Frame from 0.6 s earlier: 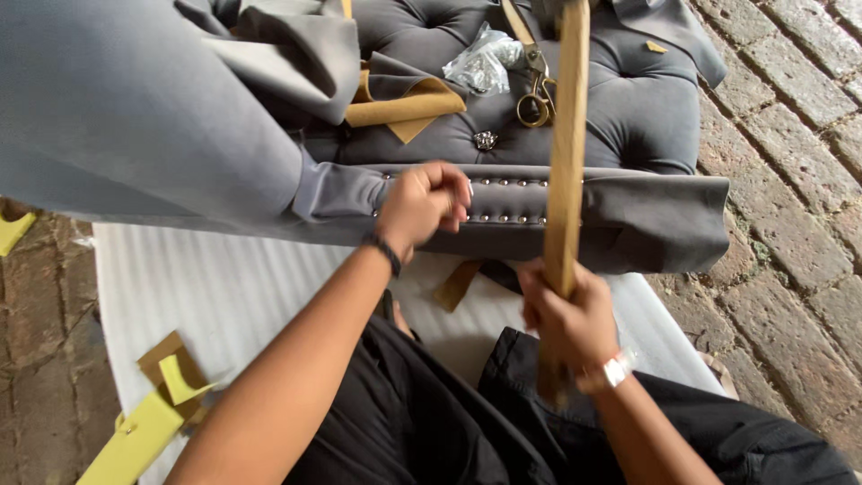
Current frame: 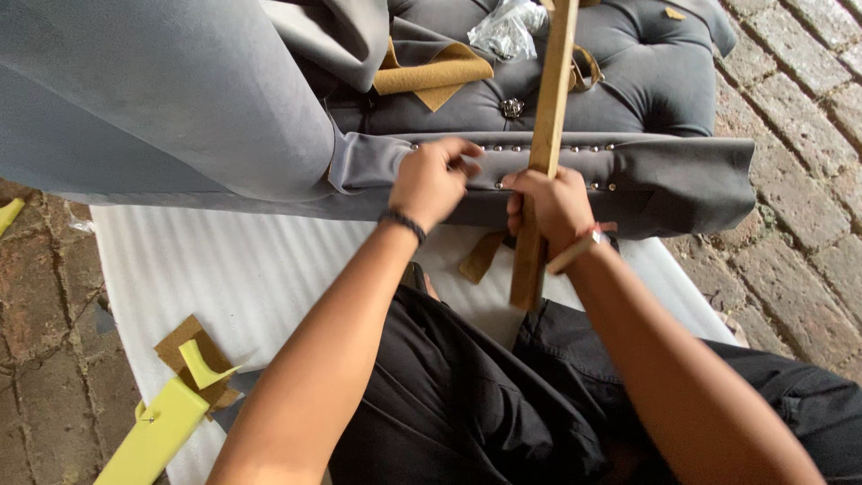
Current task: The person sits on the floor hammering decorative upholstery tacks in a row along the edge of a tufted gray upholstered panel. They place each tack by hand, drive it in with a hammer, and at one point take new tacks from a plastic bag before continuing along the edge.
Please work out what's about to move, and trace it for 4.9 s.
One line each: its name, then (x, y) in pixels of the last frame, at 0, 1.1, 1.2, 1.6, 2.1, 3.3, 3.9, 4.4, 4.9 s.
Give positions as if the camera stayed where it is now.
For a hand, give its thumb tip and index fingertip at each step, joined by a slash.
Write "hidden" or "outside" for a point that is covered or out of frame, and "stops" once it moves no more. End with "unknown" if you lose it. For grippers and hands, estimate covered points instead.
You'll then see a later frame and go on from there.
wooden-handled hammer: (548, 121) (503, 142) (505, 147) (568, 244) (569, 294) (563, 296) (569, 286) (556, 293) (620, 251)
left hand: (469, 164)/(476, 154) (479, 194)/(481, 179) (477, 193)/(477, 179) (473, 196)/(471, 187) (467, 189)/(472, 185) (482, 193)/(478, 177) (456, 172)/(456, 165) (453, 167)/(455, 160) (453, 165)/(454, 160)
right hand: (511, 179)/(510, 186) (487, 181)/(494, 191) (485, 183)/(494, 195) (564, 309)/(561, 308) (569, 378)/(571, 351) (573, 350)/(577, 349) (577, 344)/(570, 342) (578, 349)/(572, 353) (609, 339)/(594, 332)

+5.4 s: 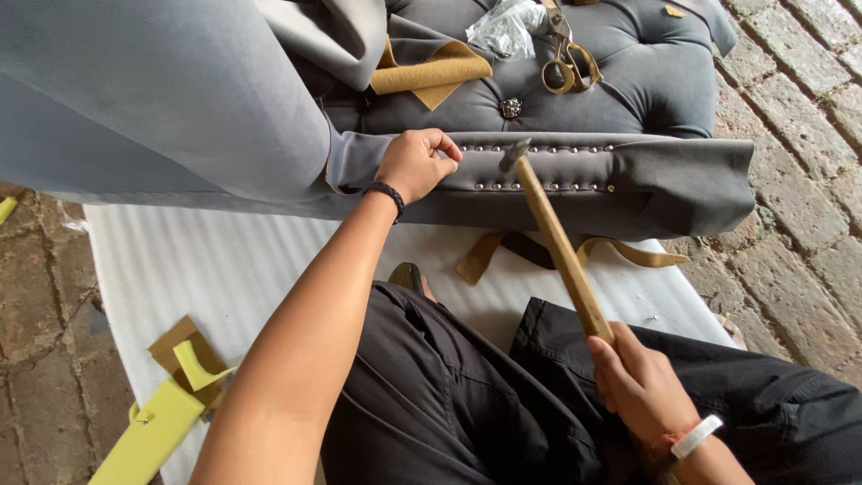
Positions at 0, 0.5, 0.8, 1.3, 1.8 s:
wooden-handled hammer: (579, 290) (585, 205) (597, 214) (600, 207) (572, 138)
silver upholstery tack: hidden hidden hidden (461, 102) (499, 228)
left hand: (453, 163)/(454, 158) (488, 128)/(485, 117) (497, 121)/(500, 116) (459, 103)/(457, 104) (487, 228)/(496, 226)
right hand: (588, 342)/(591, 352) (571, 296)/(571, 287) (568, 282)/(572, 275) (573, 284)/(572, 284) (538, 247)/(531, 256)

